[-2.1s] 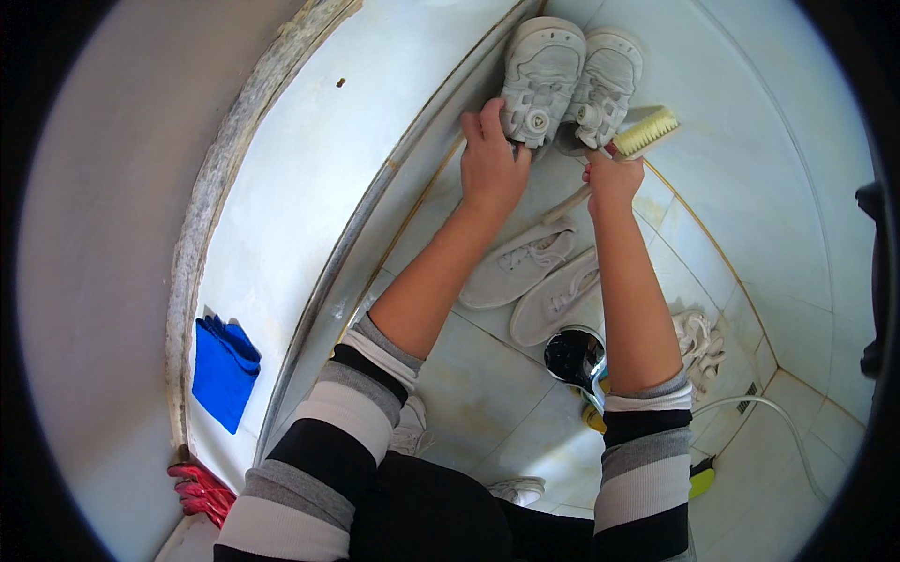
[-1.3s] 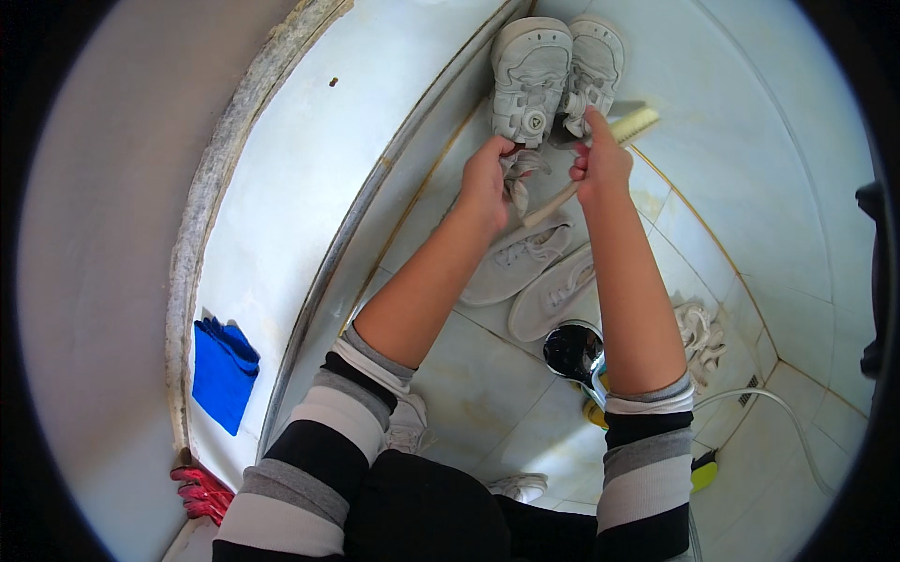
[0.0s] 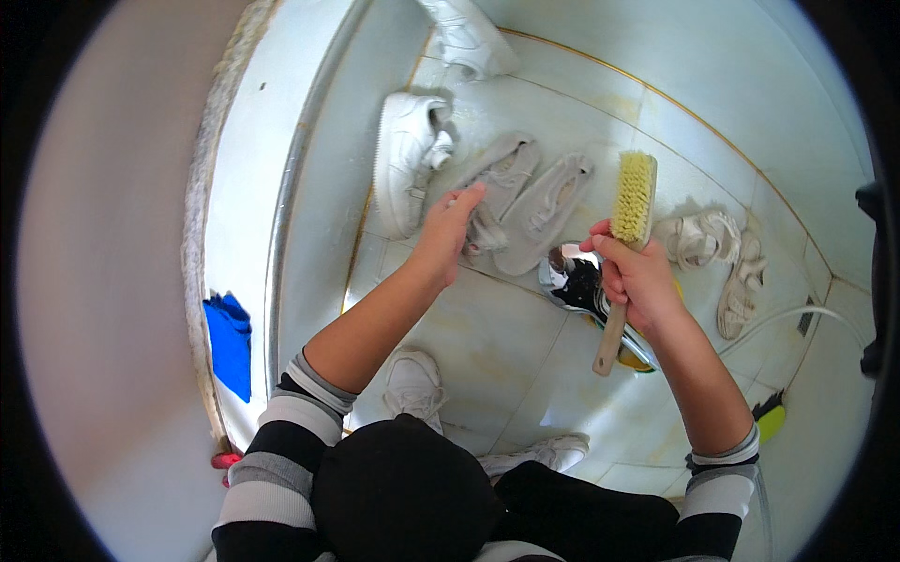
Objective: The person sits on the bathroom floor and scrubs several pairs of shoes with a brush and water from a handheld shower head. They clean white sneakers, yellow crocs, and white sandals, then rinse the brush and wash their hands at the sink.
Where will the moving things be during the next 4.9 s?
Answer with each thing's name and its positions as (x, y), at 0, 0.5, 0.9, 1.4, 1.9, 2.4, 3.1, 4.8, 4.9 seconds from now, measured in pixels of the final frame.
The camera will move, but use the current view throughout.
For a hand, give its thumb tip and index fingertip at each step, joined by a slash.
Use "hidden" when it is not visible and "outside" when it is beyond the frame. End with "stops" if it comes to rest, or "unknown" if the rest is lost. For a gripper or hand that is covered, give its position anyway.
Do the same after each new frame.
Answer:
yellow-bristled scrub brush: (629, 232) (493, 61) (420, 149) (393, 168) (387, 126) (399, 119) (426, 78) (444, 76) (443, 75)
white sneaker with dial: (409, 160) (409, 160) (409, 160) (438, 134) (436, 87) (436, 66) (443, 69) (419, 48) (415, 49)
white sneaker with dial: (468, 35) (468, 35) (468, 35) (468, 35) (468, 35) (468, 35) (468, 35) (502, 15) (500, 15)
grey fabric shoe straps: (481, 228) (416, 184) (410, 187) (403, 190) (393, 194) (407, 176) hidden hidden hidden
left hand: (478, 186)/(477, 194) (436, 174)/(433, 164) (451, 192)/(452, 180) (425, 211)/(425, 206) (420, 165)/(416, 149) (429, 150)/(428, 141) (467, 112)/(441, 100) (467, 105)/(447, 92) (464, 105)/(446, 92)
right hand: (597, 239)/(595, 236) (456, 69)/(458, 74) (419, 169)/(423, 141) (431, 174)/(444, 144) (457, 74)/(453, 97) (485, 71)/(478, 98) (480, 81)/(480, 99) (549, 50)/(555, 19) (550, 49)/(558, 18)

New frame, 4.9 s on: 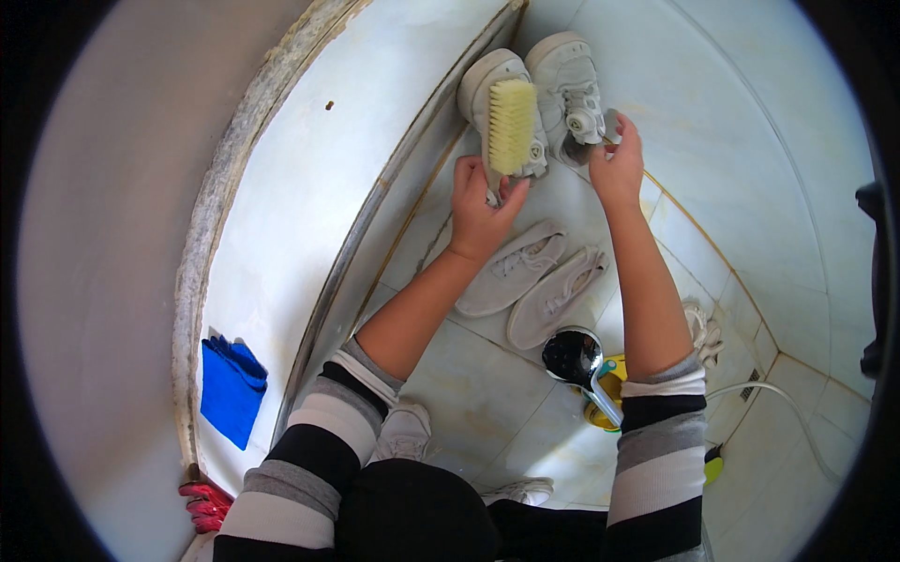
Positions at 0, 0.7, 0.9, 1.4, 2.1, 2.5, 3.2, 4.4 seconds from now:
yellow-bristled scrub brush: (508, 148) (595, 361) (604, 385) (663, 388) (649, 381) (587, 393) (645, 384) (614, 426)
white sneaker with dial: (570, 96) (585, 131) stops
grey fabric shoe straps: hidden (598, 409) (582, 428) (590, 338) (572, 314) (571, 312) (542, 290) (546, 282)
chrome handheld shower head: (578, 362) (578, 362) (578, 362) (578, 363) (574, 357) (566, 348) (574, 358) (585, 379)
left hand: (519, 184)/(506, 166) (591, 406)/(604, 381) (585, 402)/(588, 389) (588, 333)/(589, 310) (572, 314)/(569, 293) (570, 304)/(569, 290) (547, 288)/(537, 265) (527, 286)/(541, 272)
right hand: (601, 143)/(618, 116) (567, 406)/(591, 369) (593, 425)/(613, 393) (634, 404)/(632, 399) (630, 401)/(633, 398) (592, 412)/(609, 394) (632, 405)/(640, 405) (616, 430)/(632, 426)

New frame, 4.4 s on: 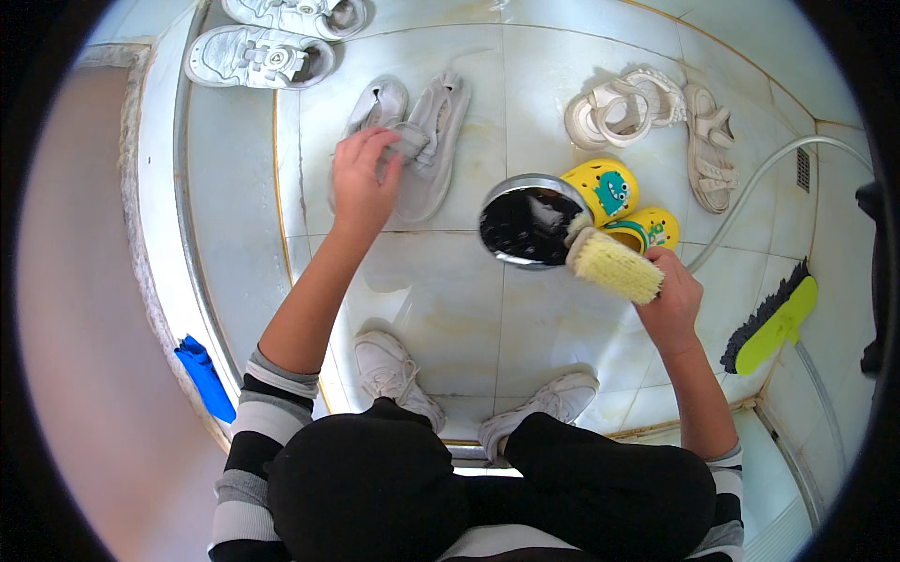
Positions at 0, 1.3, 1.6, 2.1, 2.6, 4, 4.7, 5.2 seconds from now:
yellow-bristled scrub brush: (623, 271) (661, 291) (672, 265) (673, 267) (665, 293) (666, 213) (562, 156) (566, 232)
grey fabric shoe straps: (401, 143) (379, 148) stops
chrome handheld shower head: (536, 223) (565, 253) (572, 224) (570, 226) (562, 240) (529, 254) (500, 266) (480, 265)
yellow croc with dinosaur: (599, 191) (584, 181) (508, 158) (498, 149) stops
yellow croc with letters: (643, 232) (643, 232) (643, 232) (643, 232) (643, 232) (643, 232) (551, 185) (537, 164)
left hand: (400, 160)/(398, 138) (540, 193)/(529, 180) (482, 194)/(468, 184) (486, 223)/(484, 197) (497, 126)/(498, 110) (516, 263)/(528, 226) (504, 283)/(523, 260) (492, 276)/(507, 259)
right hand: (630, 276)/(645, 261) (661, 286)/(673, 278) (660, 268)/(676, 247) (654, 272)/(671, 246) (650, 283)/(664, 265) (645, 251)/(664, 243) (581, 189)/(594, 166) (599, 271)/(597, 222)

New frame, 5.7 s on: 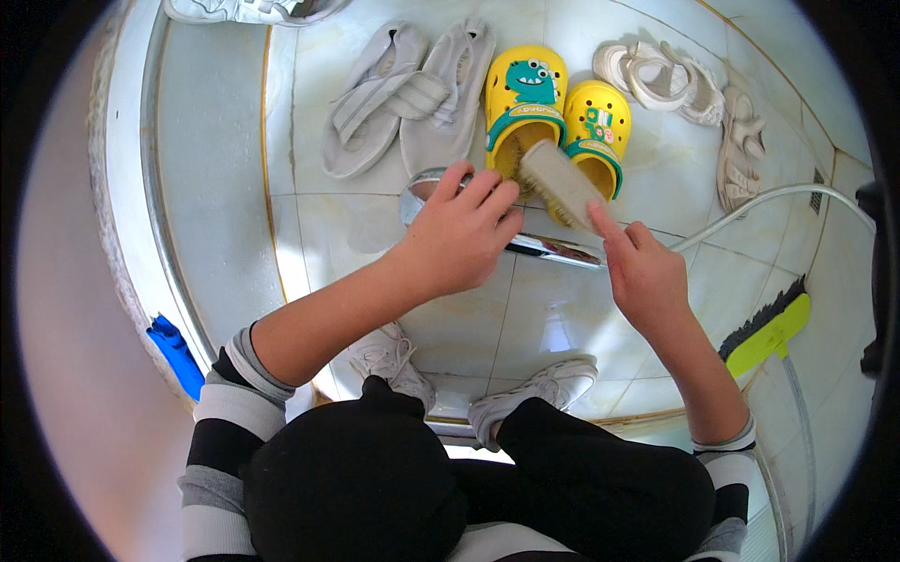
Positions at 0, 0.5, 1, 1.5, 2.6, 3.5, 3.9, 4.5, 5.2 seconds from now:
yellow-bristled scrub brush: (579, 200) (564, 201) (592, 220) (558, 206) (558, 182) (566, 176) (561, 188) (545, 195) (559, 151)
chrome handheld shower head: (464, 214) (461, 185) (450, 187) (457, 189) stops
left hand: (487, 240)/(505, 221) (465, 207)/(485, 192) (460, 208)/(483, 198) (465, 211)/(481, 196) (461, 207)/(473, 195) (476, 214)/(527, 159) (478, 218)/(545, 132) (482, 208)/(546, 128) (477, 217)/(549, 130)
right hand: (615, 254)/(596, 211) (610, 248)/(574, 210) (618, 265)/(592, 216) (574, 261)/(569, 204) (562, 226)/(561, 185) (573, 227)/(567, 187) (569, 247)/(560, 201) (561, 248)/(550, 200) (562, 210)/(554, 153)

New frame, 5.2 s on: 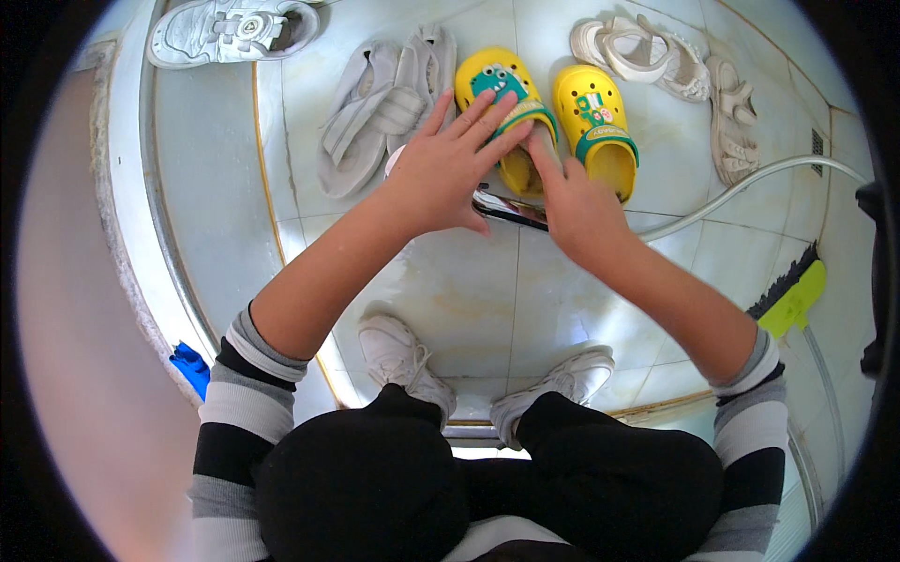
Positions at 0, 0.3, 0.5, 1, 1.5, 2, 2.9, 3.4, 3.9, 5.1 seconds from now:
yellow-bristled scrub brush: (546, 146) (548, 153) (545, 182) (559, 188) (567, 187) (571, 206) (617, 179) (619, 192) (596, 164) (599, 165)
chrome handheld shower head: (450, 190) (449, 192) (450, 189) (450, 187) (451, 187) (449, 185) (453, 159) (540, 151) (549, 176) (567, 174)
yellow croc with letters: (595, 132) (595, 132) (595, 132) (595, 132) (595, 132) (595, 132) (595, 132) (595, 132) (589, 116) (588, 106)
left hand: (474, 221)/(532, 127) (476, 222)/(535, 131) (474, 224)/(534, 134) (473, 220)/(531, 124) (474, 213)/(532, 126) (467, 207)/(531, 130) (485, 193)/(514, 182) (560, 200)/(591, 181) (529, 196)/(580, 147) (537, 189)/(590, 133)
right hand: (556, 205)/(540, 150) (559, 209)/(539, 150) (569, 234)/(549, 180) (594, 255)/(569, 203) (602, 266)/(579, 215) (619, 272)/(593, 227) (652, 246)/(635, 204) (655, 243)/(629, 202) (610, 204)/(597, 160) (633, 221)/(619, 187)

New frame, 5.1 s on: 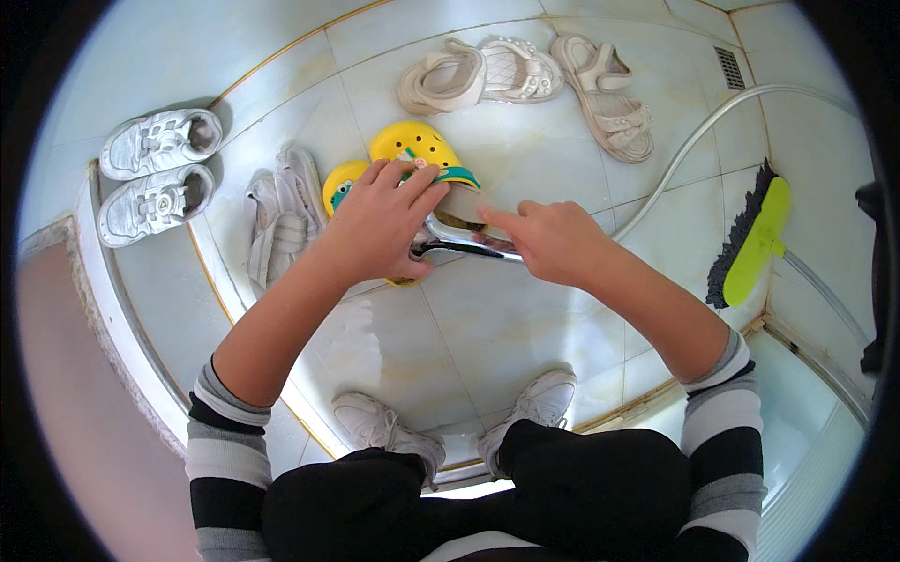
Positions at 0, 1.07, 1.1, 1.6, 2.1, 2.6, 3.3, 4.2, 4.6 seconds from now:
yellow-bristled scrub brush: (471, 209) (532, 202) (529, 195) (511, 182) (545, 175) (567, 177) (472, 89) (448, 125) (451, 140)
chrome handheld shower head: (439, 233) (425, 226) (422, 226) (444, 203) (483, 202) (485, 200) (396, 100) (389, 149) (391, 166)
yellow croc with dinosaur: (352, 194) (352, 194) (352, 194) (352, 194) (384, 211) (351, 180) (237, 67) stops
yellow croc with letters: (426, 169) (405, 158) (405, 158) (405, 158) (405, 148) (399, 119) (275, 24) stops
left hand: (420, 255)/(444, 188) (424, 262)/(436, 195) (424, 263)/(434, 196) (382, 258)/(349, 206) (402, 199)/(431, 169) (400, 183)/(401, 169) (281, 64)/(284, 58) (277, 93)/(294, 64) (277, 99)/(286, 78)
right hand: (524, 246)/(497, 221) (553, 257)/(557, 220) (551, 261)/(561, 224) (510, 240)/(533, 220) (545, 246)/(560, 223) (539, 250)/(558, 224) (455, 171)/(478, 149) (454, 202)/(470, 177) (457, 214)/(474, 188)

